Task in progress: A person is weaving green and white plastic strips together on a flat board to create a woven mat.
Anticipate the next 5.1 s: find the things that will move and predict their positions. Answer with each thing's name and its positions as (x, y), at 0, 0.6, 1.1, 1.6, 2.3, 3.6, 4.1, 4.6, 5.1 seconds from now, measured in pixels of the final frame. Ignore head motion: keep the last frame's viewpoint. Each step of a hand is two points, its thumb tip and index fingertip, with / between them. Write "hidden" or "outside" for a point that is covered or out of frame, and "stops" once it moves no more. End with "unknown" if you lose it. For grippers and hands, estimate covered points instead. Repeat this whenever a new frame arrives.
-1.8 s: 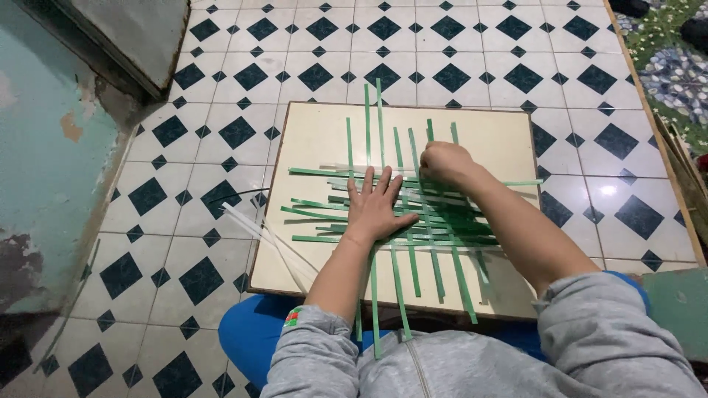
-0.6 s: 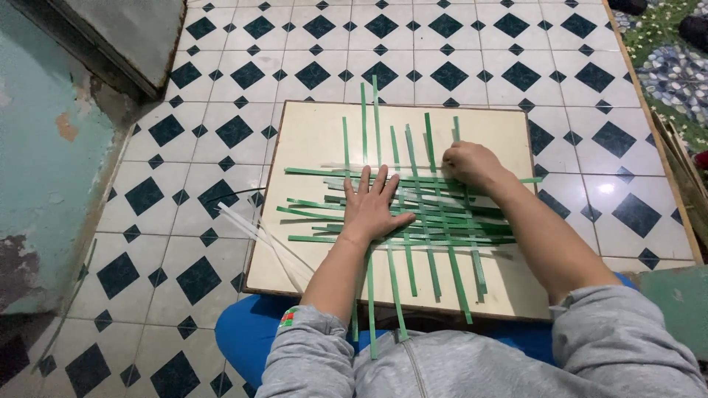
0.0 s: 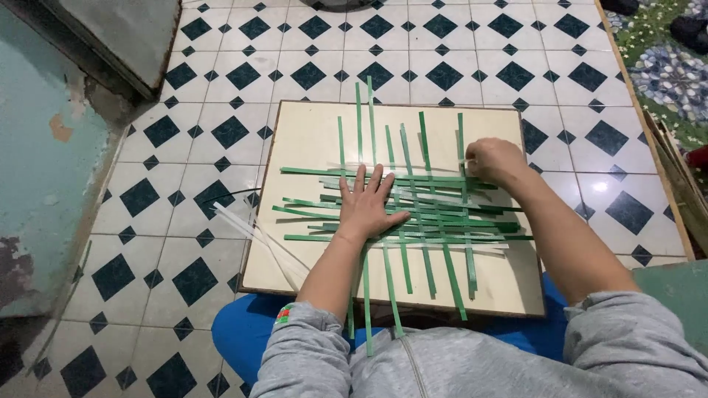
translucent white plastic strip: (407, 168) (424, 169) (445, 167) (483, 163) (468, 182) stops
right hand: (471, 164)/(467, 160) (486, 165)/(478, 158) (512, 169)/(509, 165) (553, 158)/(544, 146) (477, 259)/(481, 234) (474, 215)/(463, 197) (479, 246)/(457, 194) (487, 267)/(460, 203) (472, 260)/(439, 198)

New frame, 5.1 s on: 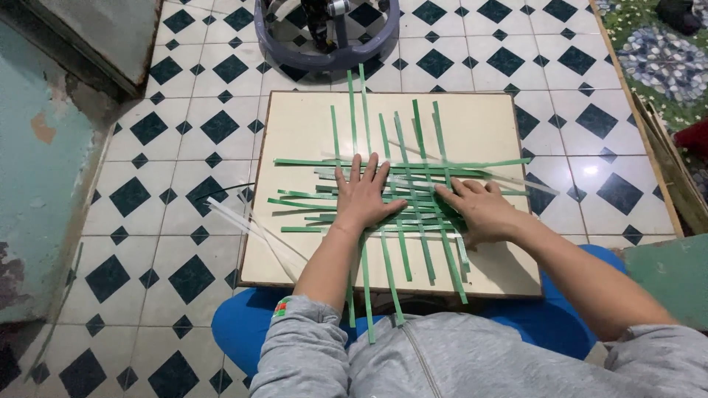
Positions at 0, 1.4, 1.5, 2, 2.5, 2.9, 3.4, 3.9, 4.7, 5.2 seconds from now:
translucent white plastic strip: (470, 169) (471, 171) (472, 169) (458, 164) (468, 170) (468, 170) (462, 166) (458, 162) (451, 155) (474, 141)
right hand: (471, 246)/(436, 185) (491, 180)/(480, 170) (490, 174)/(481, 163) (461, 169)/(451, 160) (471, 238)/(439, 182) (464, 233)/(430, 175) (467, 231)/(430, 185) (446, 162)/(440, 154) (436, 152)/(441, 155) (431, 152)/(429, 151)

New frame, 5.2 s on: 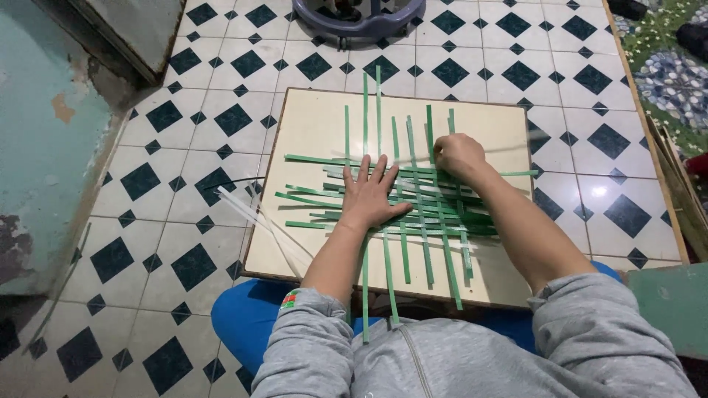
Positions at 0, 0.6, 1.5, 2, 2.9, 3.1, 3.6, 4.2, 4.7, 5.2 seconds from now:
translucent white plastic strip: (481, 149) (467, 154) (471, 162) (480, 162) (443, 159) (416, 160) (390, 154) (370, 155) (374, 156) (363, 158)
right hand: (439, 157)/(437, 156) (478, 156)/(467, 146) (402, 163)/(396, 158) (400, 159)/(396, 155) (454, 144)/(450, 141) (407, 153)/(406, 153) (397, 153)/(400, 155) (381, 146)/(379, 146) (392, 144)/(388, 141) (370, 151)/(366, 148)

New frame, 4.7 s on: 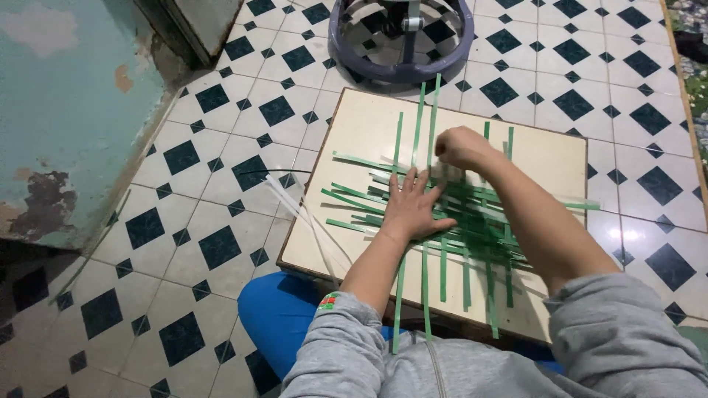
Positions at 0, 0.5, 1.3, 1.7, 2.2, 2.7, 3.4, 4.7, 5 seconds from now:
translucent white plastic strip: (420, 168) (409, 169) (409, 167) (417, 167) (411, 166) (421, 169) (423, 167) (435, 170) (437, 170)
right hand: (441, 159)/(437, 156) (418, 163)/(414, 159) (420, 173)/(418, 164) (427, 150)/(425, 148) (422, 169)/(422, 165) (425, 172)/(428, 169) (422, 173)/(423, 169) (409, 147)/(398, 142) (420, 160)/(420, 158)

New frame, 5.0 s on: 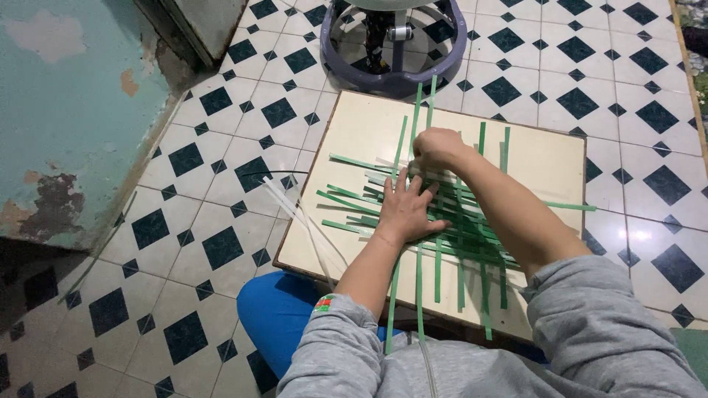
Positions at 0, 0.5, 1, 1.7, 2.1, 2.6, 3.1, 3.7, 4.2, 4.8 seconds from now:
translucent white plastic strip: (434, 172) (432, 170) (461, 179) stops
right hand: (418, 162)/(418, 161) (406, 172)/(410, 169) (507, 175)/(502, 171) (476, 182)/(470, 188) (463, 184)/(459, 178) (462, 176)/(456, 178) (530, 180)/(527, 173) (508, 195)/(501, 191) (510, 192)/(499, 186) (496, 185)/(475, 181)

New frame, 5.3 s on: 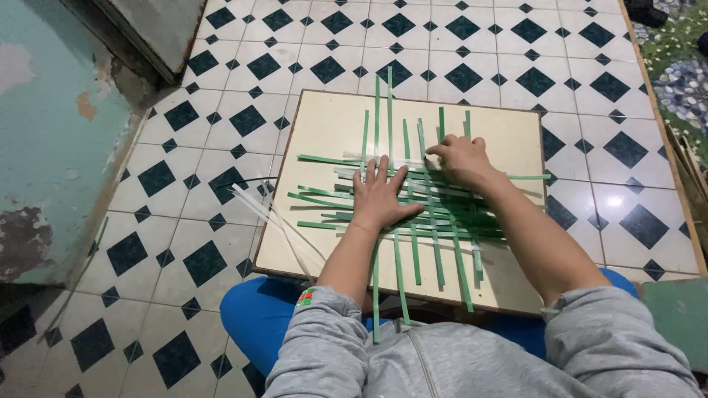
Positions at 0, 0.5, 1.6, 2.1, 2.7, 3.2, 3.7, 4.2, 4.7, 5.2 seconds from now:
green plastic strip: (472, 199) (472, 199) (472, 199) (475, 192) (456, 193) stops
right hand: (441, 158)/(428, 154) (483, 175)/(474, 173) (502, 259)/(484, 210) (482, 255)/(463, 189) (471, 250)/(444, 193) (470, 248)/(440, 191) (472, 253)/(448, 196) (471, 162)/(463, 159) (471, 177)/(452, 166) (473, 177)/(454, 166)

